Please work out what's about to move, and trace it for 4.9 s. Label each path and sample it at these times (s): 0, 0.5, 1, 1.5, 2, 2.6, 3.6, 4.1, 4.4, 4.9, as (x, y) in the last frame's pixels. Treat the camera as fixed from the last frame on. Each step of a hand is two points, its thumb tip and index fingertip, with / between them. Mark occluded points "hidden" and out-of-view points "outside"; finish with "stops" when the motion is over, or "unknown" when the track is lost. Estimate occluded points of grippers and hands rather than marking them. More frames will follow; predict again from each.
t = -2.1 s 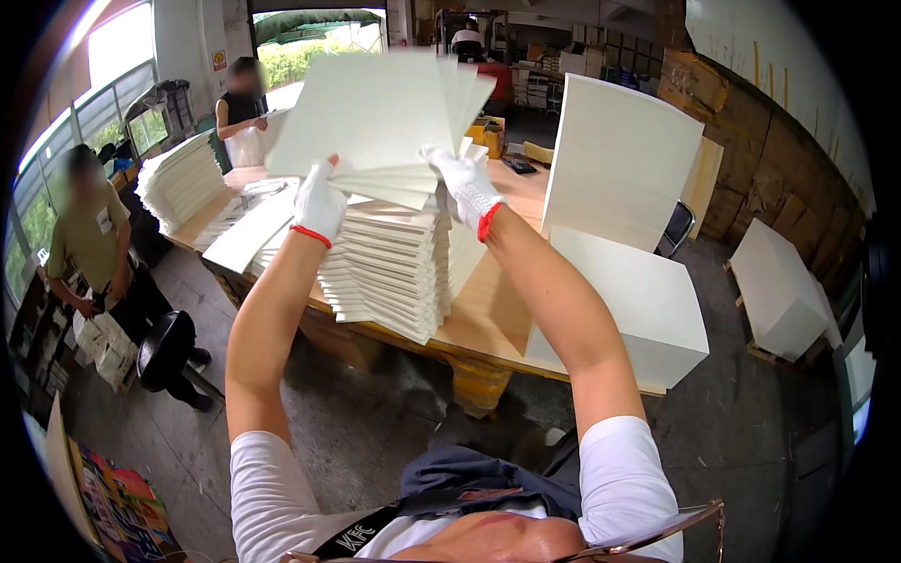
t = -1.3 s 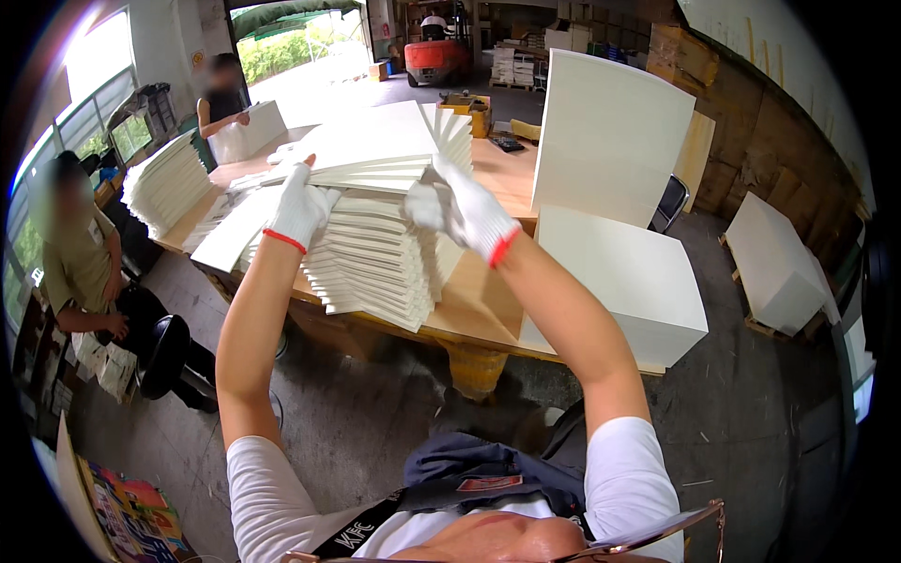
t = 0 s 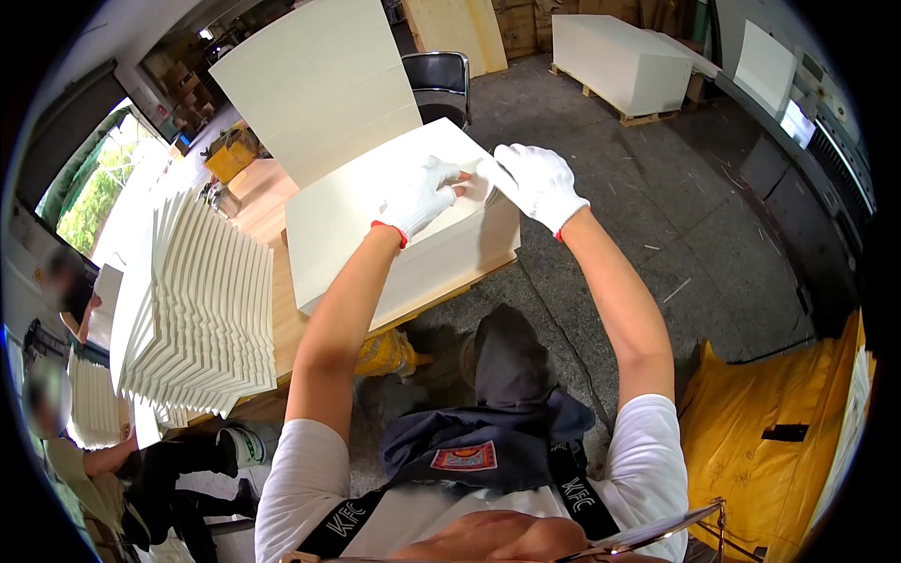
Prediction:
left hand: (455, 190)/(463, 179) (472, 199)/(472, 174) (471, 198)/(476, 175) (470, 197)/(476, 176) (473, 200)/(473, 181) (467, 193)/(474, 179) (469, 198)/(480, 175) (466, 200)/(479, 178) (469, 189)/(478, 169) (474, 199)/(474, 177)
right hand: (483, 169)/(507, 169) (501, 150)/(502, 166) (501, 152)/(504, 164) (500, 152)/(505, 167) (499, 154)/(505, 165) (498, 154)/(504, 168) (525, 162)/(532, 181) (496, 190)/(519, 192) (490, 176)/(510, 175) (504, 158)/(504, 175)

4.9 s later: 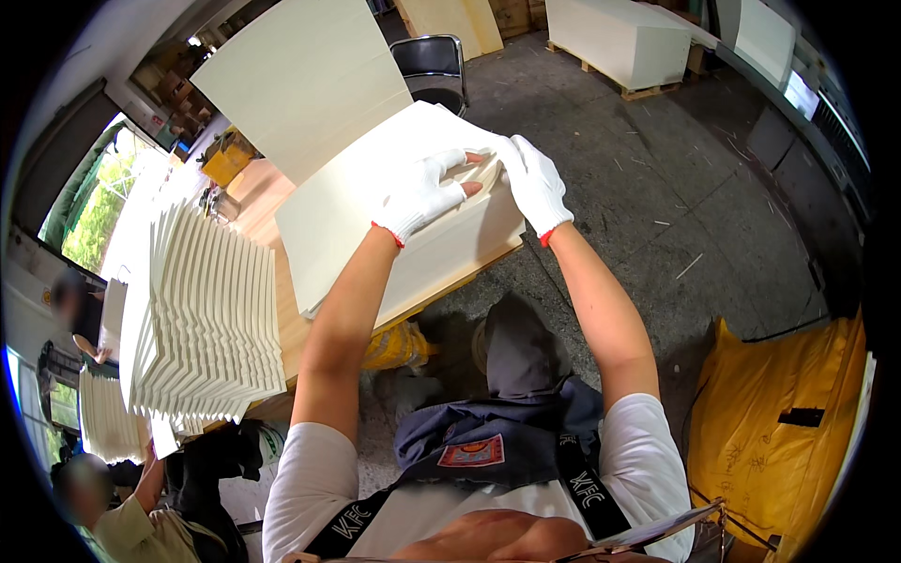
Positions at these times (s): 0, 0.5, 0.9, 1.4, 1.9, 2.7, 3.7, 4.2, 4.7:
right hand: (502, 140)/(505, 158) (502, 142)/(504, 153) (502, 142)/(504, 153) (503, 141)/(506, 155) (503, 143)/(508, 156) (502, 176)/(525, 177) (505, 145)/(502, 155) stops

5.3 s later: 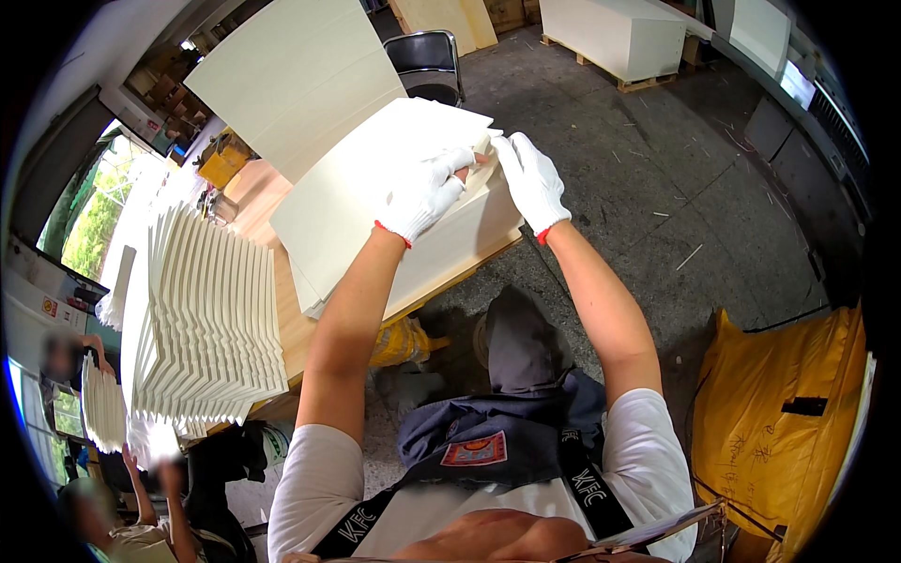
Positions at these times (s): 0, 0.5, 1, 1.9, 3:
right hand: (498, 141)/(507, 155) (502, 140)/(510, 153) (494, 174)/(519, 169) (503, 141)/(500, 150) (500, 143)/(504, 150)

